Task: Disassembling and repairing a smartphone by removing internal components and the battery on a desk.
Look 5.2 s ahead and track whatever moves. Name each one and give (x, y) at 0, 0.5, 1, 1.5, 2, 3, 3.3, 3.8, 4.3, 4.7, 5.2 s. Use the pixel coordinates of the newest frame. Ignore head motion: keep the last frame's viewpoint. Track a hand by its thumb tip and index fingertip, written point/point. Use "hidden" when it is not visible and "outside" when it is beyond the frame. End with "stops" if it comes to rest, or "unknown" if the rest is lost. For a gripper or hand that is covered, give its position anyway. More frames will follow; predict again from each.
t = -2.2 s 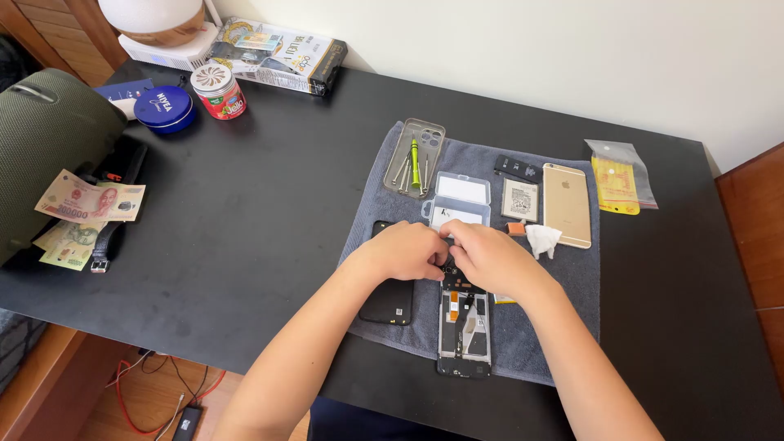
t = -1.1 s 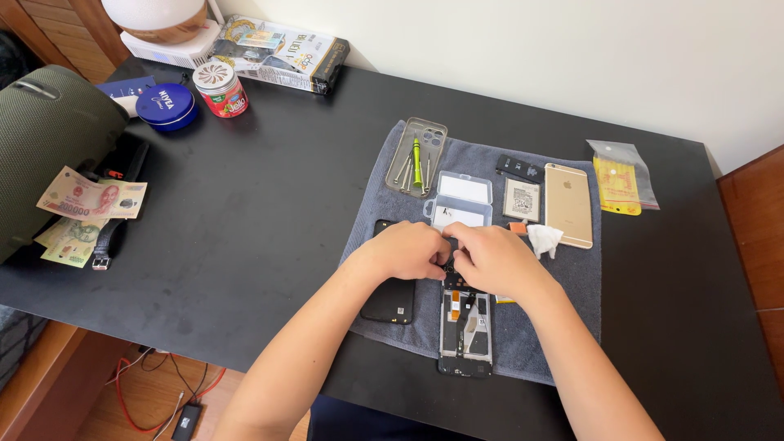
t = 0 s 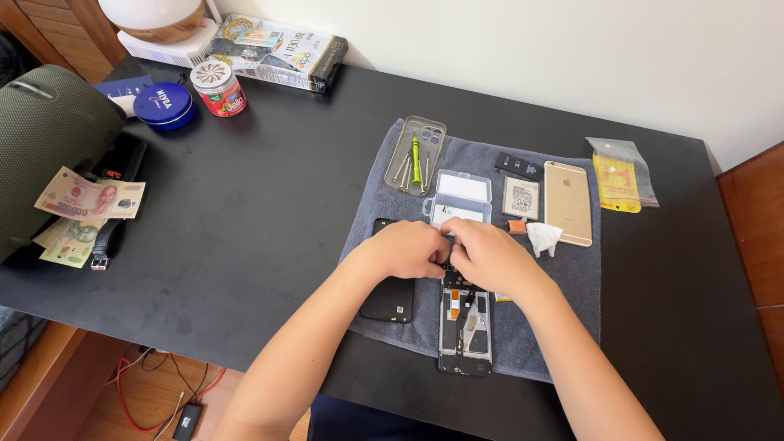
right hand: (458, 248)/(447, 239) (454, 249)/(449, 247) (457, 250)/(443, 239) (449, 246)/(446, 247) (452, 247)/(453, 249) (459, 246)/(458, 250) stops

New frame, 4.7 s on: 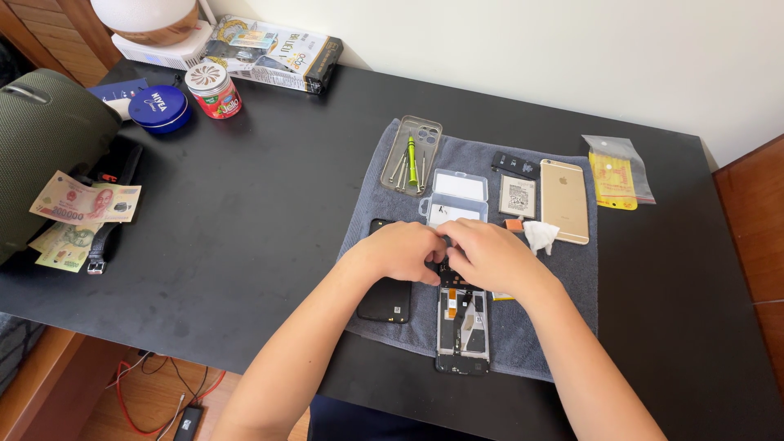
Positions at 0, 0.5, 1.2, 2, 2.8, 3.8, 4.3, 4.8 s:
left hand: (437, 283)/(437, 263) (437, 284)/(437, 263) (437, 285)/(437, 264) (436, 284)/(438, 263) (453, 295)/(451, 264) (452, 294)/(451, 263) (453, 292)/(452, 263) (451, 285)/(451, 254)
right hand: (453, 249)/(456, 251) (451, 250)/(456, 252) (458, 246)/(457, 251) (459, 246)/(457, 251) (486, 254)/(483, 254) (501, 267)/(500, 268) (493, 258)/(489, 251) (497, 265)/(505, 247)

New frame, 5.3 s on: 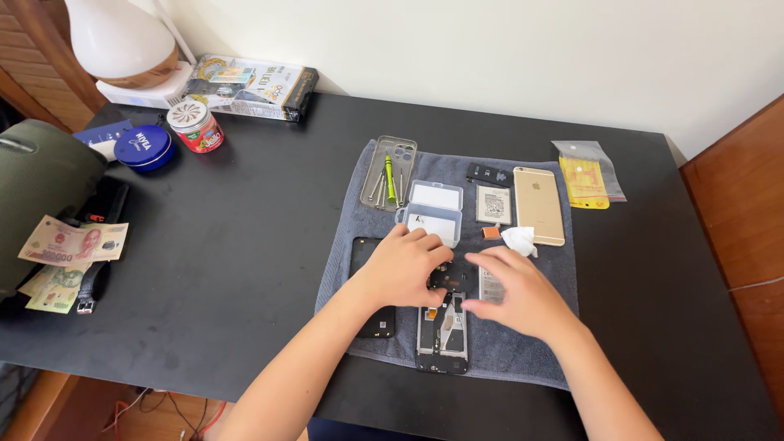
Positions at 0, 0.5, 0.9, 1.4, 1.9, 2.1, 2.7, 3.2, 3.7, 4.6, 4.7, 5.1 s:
black plastic motherboard cover: (450, 278) (466, 271) (464, 275) (460, 275) (460, 276) (459, 276) (462, 278) (460, 277) (474, 264) stops
left hand: (441, 293)/(442, 263) (448, 271)/(451, 250) (441, 255)/(446, 255) (440, 258)/(446, 255) (441, 264)/(447, 264) (440, 263)/(446, 263) (400, 217)/(403, 215) (405, 217)/(416, 214) (443, 265)/(456, 239) (449, 274)/(453, 271) (447, 273)/(451, 271) (450, 271)/(454, 265)
right hand: (470, 305)/(467, 259) (476, 292)/(475, 261) (476, 295)/(473, 263) (474, 297)/(470, 265) (474, 298)/(470, 266) (474, 297)/(468, 265) (475, 297)/(471, 265) (475, 296)/(470, 265) (482, 286)/(483, 253) stops

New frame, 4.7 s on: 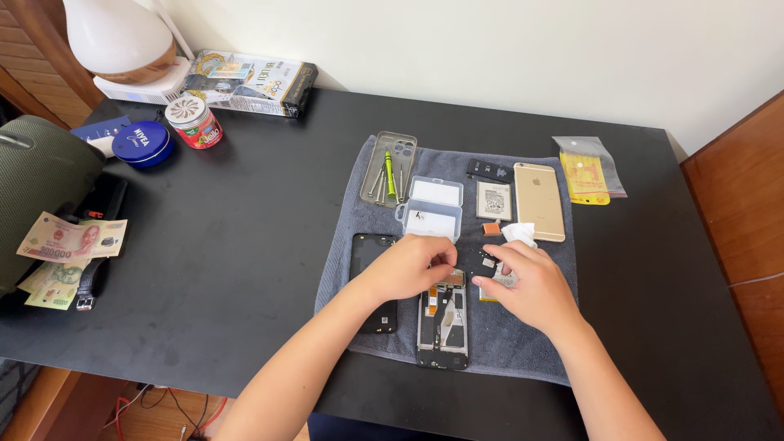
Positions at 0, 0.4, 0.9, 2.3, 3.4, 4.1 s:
left hand: (449, 269)/(452, 267) (451, 267)/(455, 261) (452, 259)/(455, 260) (453, 264)/(460, 259) (420, 221)/(429, 215) (458, 278)/(468, 245)

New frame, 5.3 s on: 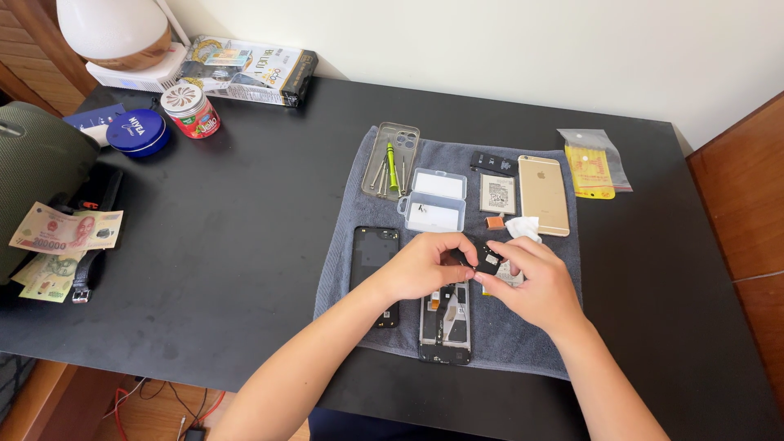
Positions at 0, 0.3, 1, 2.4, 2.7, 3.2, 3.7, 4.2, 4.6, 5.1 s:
black plastic motherboard cover: (477, 256) (477, 257) (478, 255) (461, 260) (443, 219) (437, 214) stops
left hand: (471, 274)/(475, 265) (473, 274)/(478, 267) (468, 258)/(471, 259) (453, 278)/(455, 246) (440, 236)/(432, 208) (426, 230)/(423, 202) (419, 221)/(425, 204) (435, 280)/(430, 256) (435, 283)/(431, 256) (434, 286)/(430, 256)
right hand: (481, 275)/(488, 247) (481, 277)/(488, 249) (481, 276)/(489, 249) (477, 280)/(477, 245) (482, 274)/(485, 229) (483, 275)/(491, 221) (481, 275)/(485, 228) (496, 274)/(491, 268) (487, 310)/(479, 261) (495, 301)/(477, 255)

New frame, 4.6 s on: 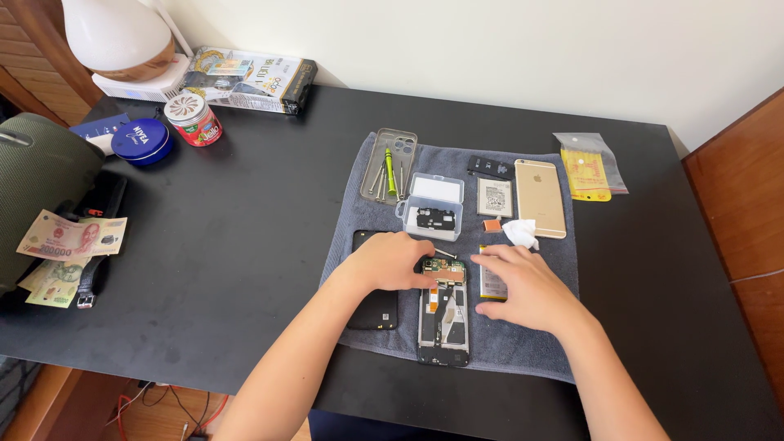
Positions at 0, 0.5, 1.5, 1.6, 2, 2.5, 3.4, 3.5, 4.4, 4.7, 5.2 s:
thin metal screwdriver bit: (443, 252) (443, 252) (444, 248) (445, 247) (470, 242) (469, 255) (485, 253) (484, 252) (483, 251) (478, 265) (483, 255)
left hand: (433, 285)/(430, 258) (432, 288)/(428, 258) (430, 286)/(426, 260) (430, 287)/(426, 260) (437, 284)/(426, 258) (443, 247)/(440, 250) (457, 254)/(448, 259) (455, 251)/(447, 256) (455, 251)/(450, 253) (459, 258)/(448, 263) (429, 267)/(425, 269)
right hand: (484, 311)/(477, 263) (493, 302)/(474, 257) (462, 257)/(459, 253) (465, 255)/(466, 255) (493, 255)/(492, 252) (490, 266)/(484, 263) (510, 247)/(505, 243) (509, 248)/(506, 242) (505, 253)/(501, 242) (488, 271)/(479, 262) (490, 263)/(483, 255)

